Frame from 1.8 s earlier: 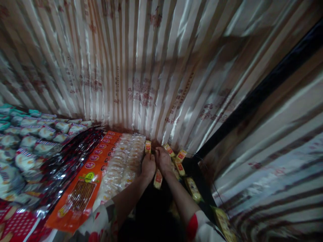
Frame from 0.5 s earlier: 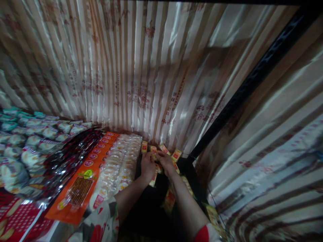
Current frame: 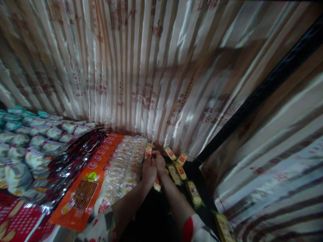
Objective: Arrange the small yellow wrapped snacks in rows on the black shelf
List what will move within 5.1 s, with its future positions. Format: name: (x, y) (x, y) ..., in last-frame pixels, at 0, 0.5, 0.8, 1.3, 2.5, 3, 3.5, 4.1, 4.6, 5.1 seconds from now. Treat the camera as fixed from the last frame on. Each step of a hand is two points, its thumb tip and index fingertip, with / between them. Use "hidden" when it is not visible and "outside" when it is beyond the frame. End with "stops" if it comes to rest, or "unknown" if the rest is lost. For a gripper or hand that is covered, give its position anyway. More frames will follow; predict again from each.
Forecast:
small yellow wrapped snack: (157, 184) (157, 184) (157, 184) (160, 171) (149, 156) (148, 156) (149, 159) stops
small yellow wrapped snack: hidden hidden hidden hidden (170, 179) (170, 179) (166, 172) (157, 184) (157, 180) (155, 167)
left hand: (152, 160)/(153, 157) (152, 158)/(153, 154) (154, 162)/(154, 157) (159, 186)/(159, 177) (155, 170)/(152, 161) (158, 163)/(156, 156) (156, 172)/(156, 166) (158, 194)/(159, 180) (153, 189)/(151, 180) (154, 190)/(153, 170)
right hand: (153, 157)/(152, 154) (154, 156)/(151, 153) (160, 158)/(158, 153) (164, 183)/(162, 176) (153, 164)/(152, 157) unknown

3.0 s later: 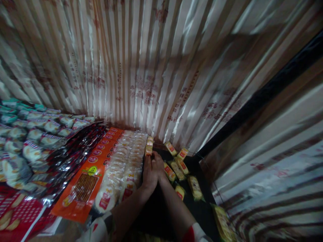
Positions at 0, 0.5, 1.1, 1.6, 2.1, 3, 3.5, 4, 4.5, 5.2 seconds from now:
small yellow wrapped snack: (170, 173) (166, 167) (158, 179) (158, 174) (156, 161) (148, 158) (148, 159) (148, 159) hidden hidden
small yellow wrapped snack: (171, 149) (171, 149) (171, 149) (171, 149) (171, 149) (171, 149) (166, 146) (155, 161) (148, 160) (147, 160)
left hand: (158, 158)/(157, 151) (156, 167)/(156, 161) (159, 188)/(159, 175) (153, 183)/(151, 174) (155, 184)/(154, 165) (153, 178)/(153, 161) (155, 179)/(154, 164) (155, 184)/(154, 167) (153, 179)/(150, 168) (153, 174)/(150, 166)

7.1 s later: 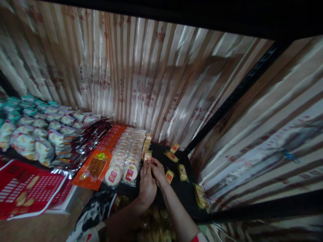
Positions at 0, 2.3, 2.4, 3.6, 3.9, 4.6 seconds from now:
small yellow wrapped snack: (172, 157) (146, 165) (146, 163) (142, 167) stops
small yellow wrapped snack: (169, 177) (169, 177) (169, 177) (168, 179) (164, 181) (156, 189)
right hand: (148, 162)/(148, 159) (144, 168)/(147, 167) (143, 167)/(148, 166) (169, 180)/(173, 175) (166, 184)/(171, 177) (164, 196)/(162, 179)

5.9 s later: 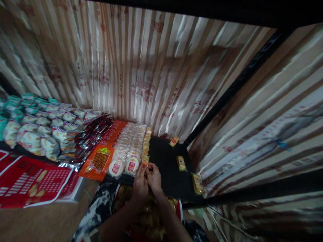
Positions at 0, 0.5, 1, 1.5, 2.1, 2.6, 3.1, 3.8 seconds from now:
small yellow wrapped snack: (174, 141) (174, 141) (174, 141) (175, 140) (159, 135) (155, 133) stops
small yellow wrapped snack: (181, 163) (181, 163) (181, 163) (181, 163) (181, 163) (181, 163) (174, 163) (163, 163)
left hand: (143, 179)/(146, 167) (144, 175)/(146, 166) (146, 174)/(147, 167) (160, 170)/(162, 164) (161, 154)/(162, 150) unknown
right hand: (148, 167)/(147, 166) (146, 166)/(146, 162) (151, 166)/(150, 160) (174, 145)/(173, 141) (159, 140)/(156, 136) (156, 140)/(152, 136) (178, 164)/(179, 157) (167, 164)/(167, 158)

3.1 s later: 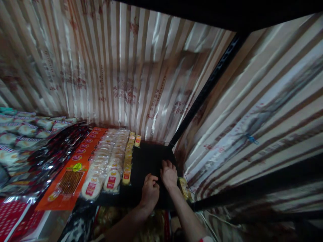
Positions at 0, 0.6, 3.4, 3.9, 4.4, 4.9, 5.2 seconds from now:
small yellow wrapped snack: (159, 169) (147, 172) (137, 146) stops
small yellow wrapped snack: (185, 189) (185, 189) (185, 189) (172, 190) (158, 192) (154, 187) (151, 179)
right hand: (164, 169)/(164, 161) (150, 173)/(151, 165) (161, 167)/(161, 162) (166, 194)/(161, 183) (160, 204)/(158, 189) (161, 193)/(158, 185) (154, 182)/(156, 173)

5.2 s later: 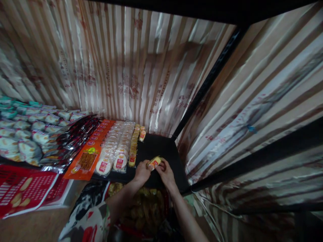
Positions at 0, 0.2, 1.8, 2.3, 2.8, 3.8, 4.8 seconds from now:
small yellow wrapped snack: (154, 163) (154, 160) hidden (141, 139) stops

